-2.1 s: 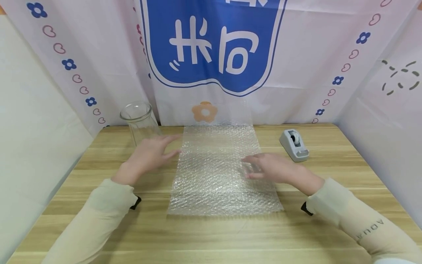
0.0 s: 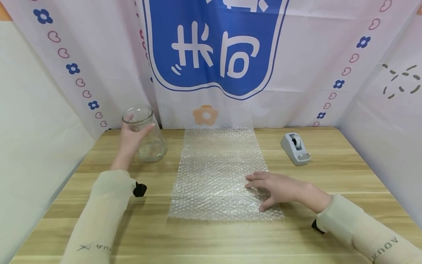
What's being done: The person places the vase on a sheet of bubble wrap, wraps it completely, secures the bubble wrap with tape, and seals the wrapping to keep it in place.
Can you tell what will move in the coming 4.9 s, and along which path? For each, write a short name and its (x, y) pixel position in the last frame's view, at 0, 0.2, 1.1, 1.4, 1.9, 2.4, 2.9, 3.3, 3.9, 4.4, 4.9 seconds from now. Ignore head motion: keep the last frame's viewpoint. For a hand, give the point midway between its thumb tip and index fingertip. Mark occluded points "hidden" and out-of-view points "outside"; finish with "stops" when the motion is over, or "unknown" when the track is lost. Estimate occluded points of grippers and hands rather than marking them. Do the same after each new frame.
clear glass vase: (146, 134) (145, 135) (144, 133) (145, 134) (153, 138) (171, 145) (184, 154) (196, 161) (205, 165) (215, 169) (229, 174)
left hand: (137, 118) (139, 118) (138, 116) (139, 116) (148, 120) (164, 127) (173, 134) (186, 141) (192, 146) (193, 148) (196, 168)
right hand: (247, 197) (247, 198) (247, 198) (247, 198) (244, 196) (242, 190) (231, 179) (222, 178) (217, 175) (227, 175) (240, 173)

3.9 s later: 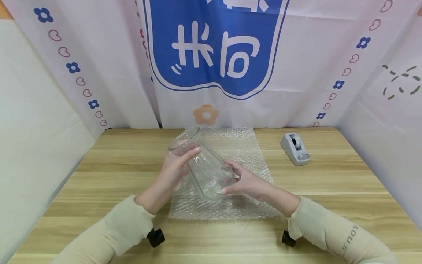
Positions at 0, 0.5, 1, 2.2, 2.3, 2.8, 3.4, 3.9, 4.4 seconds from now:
clear glass vase: (204, 165) (215, 168) (229, 174) (227, 182) stops
left hand: (192, 146) (193, 148) (196, 168) (189, 181) (189, 181) (198, 170) (217, 177) (220, 181) (221, 181)
right hand: (217, 175) (226, 175) (240, 172) (239, 173) (239, 173) (238, 173) (232, 184) (236, 202) (239, 204)

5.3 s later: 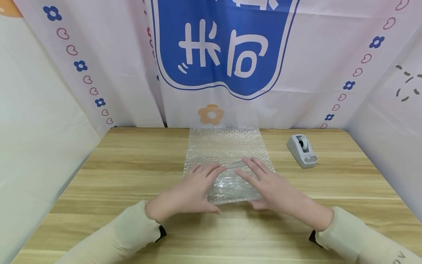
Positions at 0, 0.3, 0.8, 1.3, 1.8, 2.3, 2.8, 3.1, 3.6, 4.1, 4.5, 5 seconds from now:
clear glass vase: (232, 182) (232, 179) (233, 177) (232, 177) (233, 180) (234, 180) (234, 179) (234, 179) (233, 177) (232, 174) (230, 173) (230, 171)
left hand: (218, 189) (215, 183) (213, 177) (210, 178) (213, 179) (215, 178) (216, 177) (214, 175) (212, 170) (213, 166) (214, 164) (214, 162)
right hand: (236, 185) (237, 182) (236, 179) (238, 181) (241, 182) (243, 181) (244, 180) (243, 177) (240, 170) (238, 165) (236, 162) (236, 159)

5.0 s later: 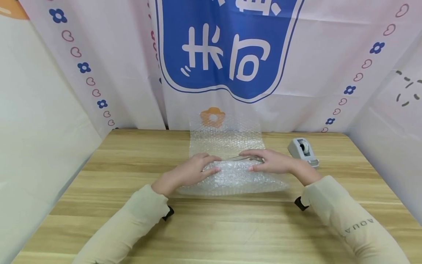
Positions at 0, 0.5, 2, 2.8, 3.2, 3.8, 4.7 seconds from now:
left hand: (215, 165) (215, 163) (225, 162) (230, 160) stops
right hand: (238, 161) (235, 167) (231, 166) (235, 165) (234, 166) (235, 164) (241, 171)

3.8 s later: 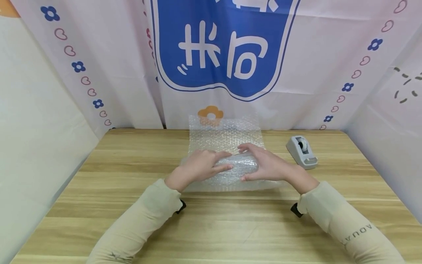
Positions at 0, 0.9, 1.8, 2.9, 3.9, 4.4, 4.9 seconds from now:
left hand: (226, 161) (228, 161) (226, 164) (221, 168) stops
right hand: (233, 163) (239, 170) (241, 164) (240, 166) (238, 166) (239, 169) (240, 173)

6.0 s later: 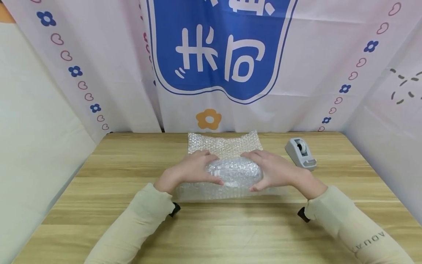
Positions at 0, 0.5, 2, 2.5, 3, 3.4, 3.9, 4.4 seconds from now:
left hand: (216, 170) (214, 163) (209, 164) (209, 163) (208, 163) (209, 163) (209, 161) (208, 166)
right hand: (239, 171) (241, 167) (238, 161) (243, 159) (244, 164) (244, 163) (243, 161) (243, 157)

